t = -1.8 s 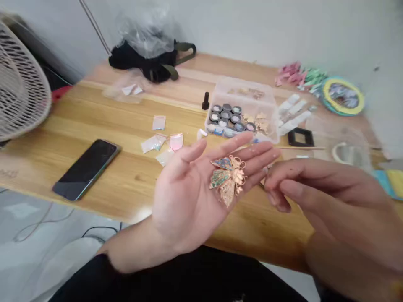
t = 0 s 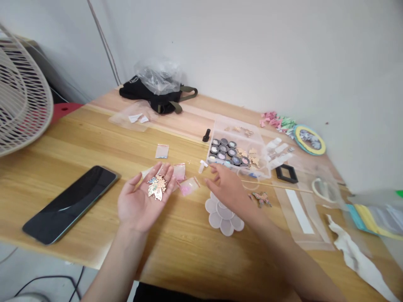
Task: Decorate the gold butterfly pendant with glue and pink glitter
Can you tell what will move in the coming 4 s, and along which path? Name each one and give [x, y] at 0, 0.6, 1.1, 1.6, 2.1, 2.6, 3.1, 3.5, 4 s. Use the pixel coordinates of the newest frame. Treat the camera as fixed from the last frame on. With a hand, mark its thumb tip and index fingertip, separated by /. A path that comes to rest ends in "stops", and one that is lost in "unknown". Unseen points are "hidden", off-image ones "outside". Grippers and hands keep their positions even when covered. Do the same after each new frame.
gold butterfly pendant: [156, 186] [166, 187] [223, 213] [243, 220] [241, 216] [242, 217] [241, 217] [235, 214] [233, 216]
translucent glue tube: [201, 169] [207, 183] [269, 226] [320, 223] [289, 216] [293, 218] [295, 209] [300, 194] [360, 222]
left hand: [146, 175]/[159, 163] [153, 172]/[169, 162] [206, 184]/[234, 179] [227, 187]/[252, 181] [227, 186]/[248, 179] [229, 188]/[252, 183] [228, 189]/[251, 186] [226, 188]/[242, 185] [236, 193]/[238, 185]
right hand: [206, 180]/[205, 168] [204, 185]/[198, 184] [261, 234]/[270, 228] [317, 215]/[318, 215] [285, 223]/[282, 212] [283, 221]/[283, 212] [286, 206]/[296, 217] [297, 190]/[292, 189] [379, 211]/[334, 208]

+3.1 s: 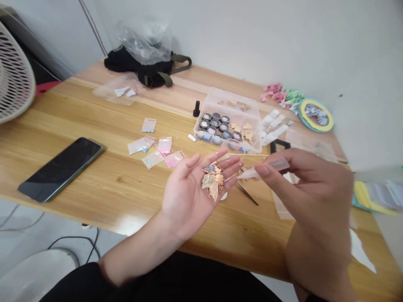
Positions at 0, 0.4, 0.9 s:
translucent glue tube: [264, 169] [277, 154] [338, 174]
left hand: [202, 154]/[226, 150] [203, 155]/[222, 153] [210, 158]/[220, 154]
right hand: [254, 164]/[264, 176] [271, 150]/[267, 149] [344, 152]/[304, 162]

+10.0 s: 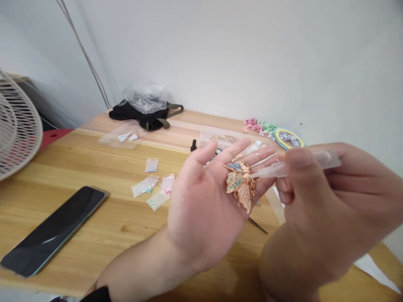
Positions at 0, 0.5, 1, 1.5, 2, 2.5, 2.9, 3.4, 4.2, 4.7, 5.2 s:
gold butterfly pendant: [242, 183] [241, 184] [240, 182] [238, 180] [235, 177] [237, 178] [241, 186] [239, 193] [240, 195] [243, 197] [245, 197]
translucent glue tube: hidden hidden [288, 163] [285, 163] [297, 163] [292, 161] [294, 162] [334, 169] [311, 172] [300, 175] [292, 173]
left hand: [220, 136]/[253, 135] [220, 142]/[257, 137] [219, 141]/[252, 140] [217, 139]/[247, 140] [214, 138]/[245, 137] [218, 142]/[245, 141] [226, 150]/[250, 151] [231, 160]/[251, 162] [224, 162]/[249, 162] [220, 157]/[252, 159] [222, 154]/[255, 158]

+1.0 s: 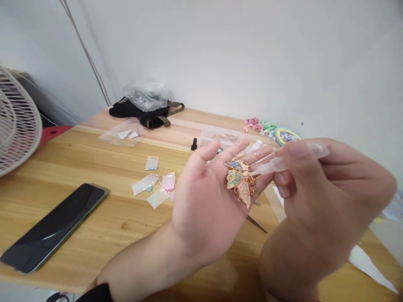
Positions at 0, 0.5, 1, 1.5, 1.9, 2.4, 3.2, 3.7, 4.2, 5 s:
gold butterfly pendant: [241, 180] [239, 179] [236, 175] [238, 177] [242, 184] [239, 191] [241, 194] [243, 195] stops
translucent glue tube: [290, 161] [286, 162] [298, 162] [293, 159] [296, 160] [335, 168] [312, 170] [301, 174] [293, 171] [288, 170]
left hand: [221, 139]/[253, 138] [219, 137]/[248, 139] [216, 136]/[246, 136] [219, 140]/[246, 140] [227, 148]/[251, 150] [232, 159]/[251, 161] [225, 161]/[250, 161] [221, 155]/[253, 158] stops
right hand: [283, 138]/[276, 168] [290, 143]/[276, 155] [302, 151]/[286, 142] [295, 151]/[287, 140] [287, 142]/[288, 153] [331, 142]/[309, 165] [324, 139]/[289, 168] [295, 147]/[287, 174] [284, 146]/[279, 173] [282, 146]/[273, 171]

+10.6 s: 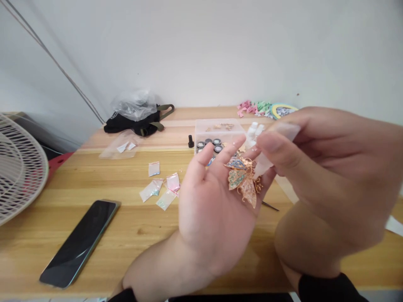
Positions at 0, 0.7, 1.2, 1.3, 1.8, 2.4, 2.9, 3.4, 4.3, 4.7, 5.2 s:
right hand: [258, 134]/[276, 174] [257, 131]/[272, 164] [258, 131]/[263, 159] [258, 131]/[263, 160] [260, 127]/[263, 158] [254, 132]/[268, 163] [255, 131]/[267, 160] [255, 131]/[268, 163] [252, 132]/[265, 163] [255, 132]/[265, 163] [251, 136]/[273, 169]

